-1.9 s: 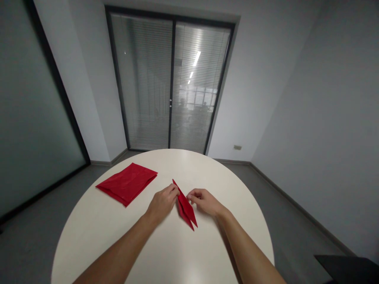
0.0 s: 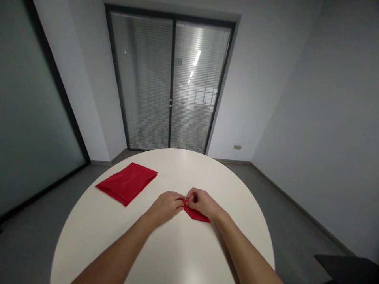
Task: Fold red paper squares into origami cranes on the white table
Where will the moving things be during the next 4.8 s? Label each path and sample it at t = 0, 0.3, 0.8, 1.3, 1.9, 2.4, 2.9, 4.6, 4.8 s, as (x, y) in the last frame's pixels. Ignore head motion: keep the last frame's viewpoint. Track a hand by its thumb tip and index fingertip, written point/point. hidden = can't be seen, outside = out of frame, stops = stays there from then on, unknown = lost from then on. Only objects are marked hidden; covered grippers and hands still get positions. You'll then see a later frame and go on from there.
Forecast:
folded red origami paper: (191, 210) (188, 207) (188, 204) (187, 205) (186, 205) (186, 201) (186, 199) (184, 198) (183, 194)
left hand: (184, 207)/(187, 207) (183, 205)/(185, 207) (181, 204)/(181, 207) (181, 203)/(182, 206) (180, 201)/(182, 202) (179, 197)/(181, 199) (175, 196)/(180, 197) (178, 205)/(185, 207) (178, 207)/(186, 198)
right hand: (188, 204)/(186, 200) (190, 203)/(187, 204) (192, 212)/(186, 208) (193, 208)/(186, 209) (190, 202)/(184, 205) (189, 202)/(187, 198) (188, 208)/(184, 193) (187, 201)/(180, 203) (184, 205)/(180, 192)

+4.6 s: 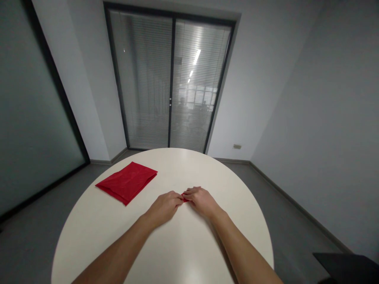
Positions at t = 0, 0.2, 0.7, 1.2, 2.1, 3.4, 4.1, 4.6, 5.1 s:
left hand: (179, 203)/(186, 206) (179, 205)/(187, 197) (177, 202)/(183, 195) (173, 198)/(180, 198) (183, 200)/(182, 199) (181, 205)/(185, 196) (178, 200)/(183, 196) (176, 198)/(183, 199) (166, 200)/(174, 201)
right hand: (188, 200)/(181, 202) (185, 204)/(181, 191) (193, 196)/(188, 189) (201, 193)/(194, 193) (194, 200)/(193, 204) (183, 212)/(183, 200) (190, 200)/(185, 197) (191, 197)/(184, 193) (193, 195)/(185, 193)

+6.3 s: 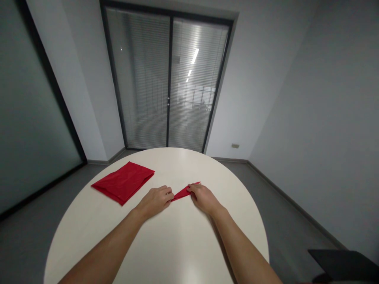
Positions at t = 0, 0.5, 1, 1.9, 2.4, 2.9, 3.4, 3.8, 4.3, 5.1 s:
folded red origami paper: (184, 192) (185, 193) (179, 200) (180, 200) (180, 201) (180, 202) (183, 202) (184, 202) (183, 201) (181, 189)
left hand: (170, 198)/(170, 201) (174, 205)/(177, 207) (171, 201)/(181, 198) (175, 195)/(178, 192) (176, 196)/(179, 195) (179, 198)/(182, 197) (178, 199)/(182, 197) (177, 201)/(183, 196) (178, 198)/(182, 196) (178, 192)/(181, 187)
right hand: (193, 194)/(185, 191) (191, 197)/(183, 187) (184, 205)/(178, 189) (183, 197)/(180, 189) (183, 197)/(179, 190) (184, 197)/(177, 189) (184, 198)/(176, 190) (185, 199)/(177, 195) (188, 199)/(180, 197) (184, 190)/(181, 189)

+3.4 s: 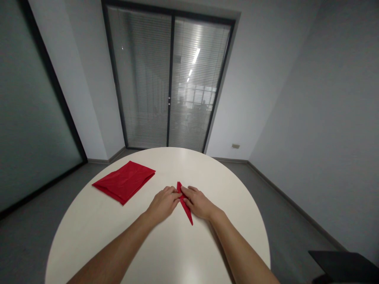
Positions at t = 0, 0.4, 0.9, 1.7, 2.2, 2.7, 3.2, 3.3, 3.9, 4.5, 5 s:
folded red origami paper: (184, 202) (185, 202) (184, 202) (182, 189) (181, 202) (184, 206) (184, 210) (184, 210) (186, 211) (186, 206) (182, 199)
left hand: (179, 199)/(183, 197) (178, 201)/(184, 196) (179, 198)/(183, 196) (179, 193)/(182, 188) (178, 196)/(179, 198) (181, 201)/(181, 198) (179, 203)/(184, 204) (179, 204)/(184, 204) (184, 209)/(184, 207) (181, 206)/(185, 204) (176, 203)/(181, 198)
right hand: (185, 199)/(177, 190) (186, 200)/(178, 195) (189, 200)/(181, 198) (185, 190)/(183, 190) (182, 197)/(182, 199) (186, 198)/(184, 199) (189, 202)/(183, 203) (191, 203)/(183, 204) (186, 204)/(183, 202) (187, 201)/(184, 201) (186, 203)/(181, 199)

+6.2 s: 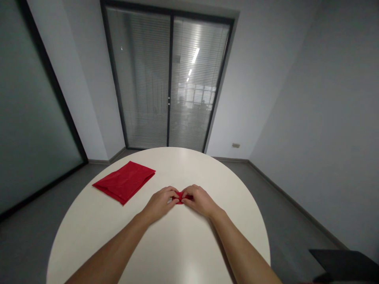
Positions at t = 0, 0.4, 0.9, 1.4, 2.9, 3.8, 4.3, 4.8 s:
folded red origami paper: (180, 198) (181, 199) (180, 200) (177, 192) (178, 185) (179, 194) stops
left hand: (177, 199)/(181, 201) (176, 198)/(179, 199) (176, 197)/(180, 196) (172, 191)/(174, 191) (180, 193)/(178, 187) (176, 197)/(177, 193) (177, 200)/(178, 202) (177, 201)/(181, 203)
right hand: (183, 200)/(182, 199) (187, 198)/(184, 197) (184, 198)/(180, 198) (185, 191)/(188, 177) (180, 189)/(179, 189) (182, 197)/(181, 197) (181, 198)/(176, 195) (180, 200)/(174, 190)

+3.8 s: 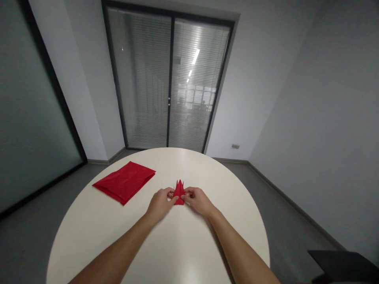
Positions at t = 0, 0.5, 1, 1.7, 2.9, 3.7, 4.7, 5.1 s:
left hand: (177, 197)/(177, 194) (177, 200)/(178, 202) (178, 201)/(181, 203) (176, 201)/(178, 193) (175, 196)/(177, 198) (173, 195)/(175, 197) stops
right hand: (182, 197)/(181, 198) (181, 198)/(176, 195) (180, 200)/(175, 190) (183, 196)/(185, 179) (189, 194)/(187, 195) (189, 194)/(188, 195) (187, 194)/(185, 194) (187, 194)/(185, 195)

